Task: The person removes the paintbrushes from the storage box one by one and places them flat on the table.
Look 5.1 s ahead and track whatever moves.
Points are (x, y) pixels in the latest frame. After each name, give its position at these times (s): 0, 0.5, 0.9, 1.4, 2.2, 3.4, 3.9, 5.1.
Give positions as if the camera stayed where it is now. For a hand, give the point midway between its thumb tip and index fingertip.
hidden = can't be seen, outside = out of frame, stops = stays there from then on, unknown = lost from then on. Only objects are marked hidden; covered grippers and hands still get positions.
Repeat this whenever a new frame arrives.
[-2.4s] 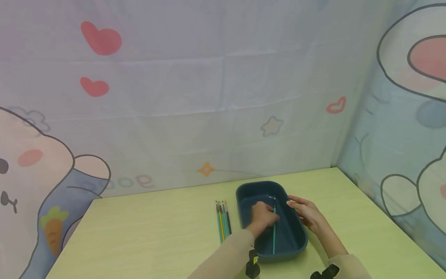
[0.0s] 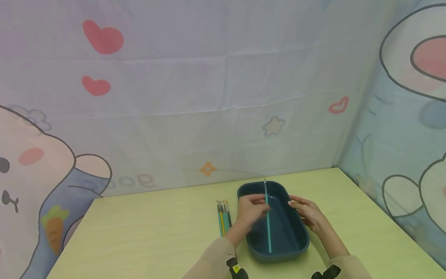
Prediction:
thin teal paintbrush: (268, 216) (261, 219) (252, 221) (242, 225) (225, 230) (218, 232) stops
left hand: (264, 198) (257, 199) (249, 201) (239, 205) (221, 211) (215, 214) (216, 216) (212, 218)

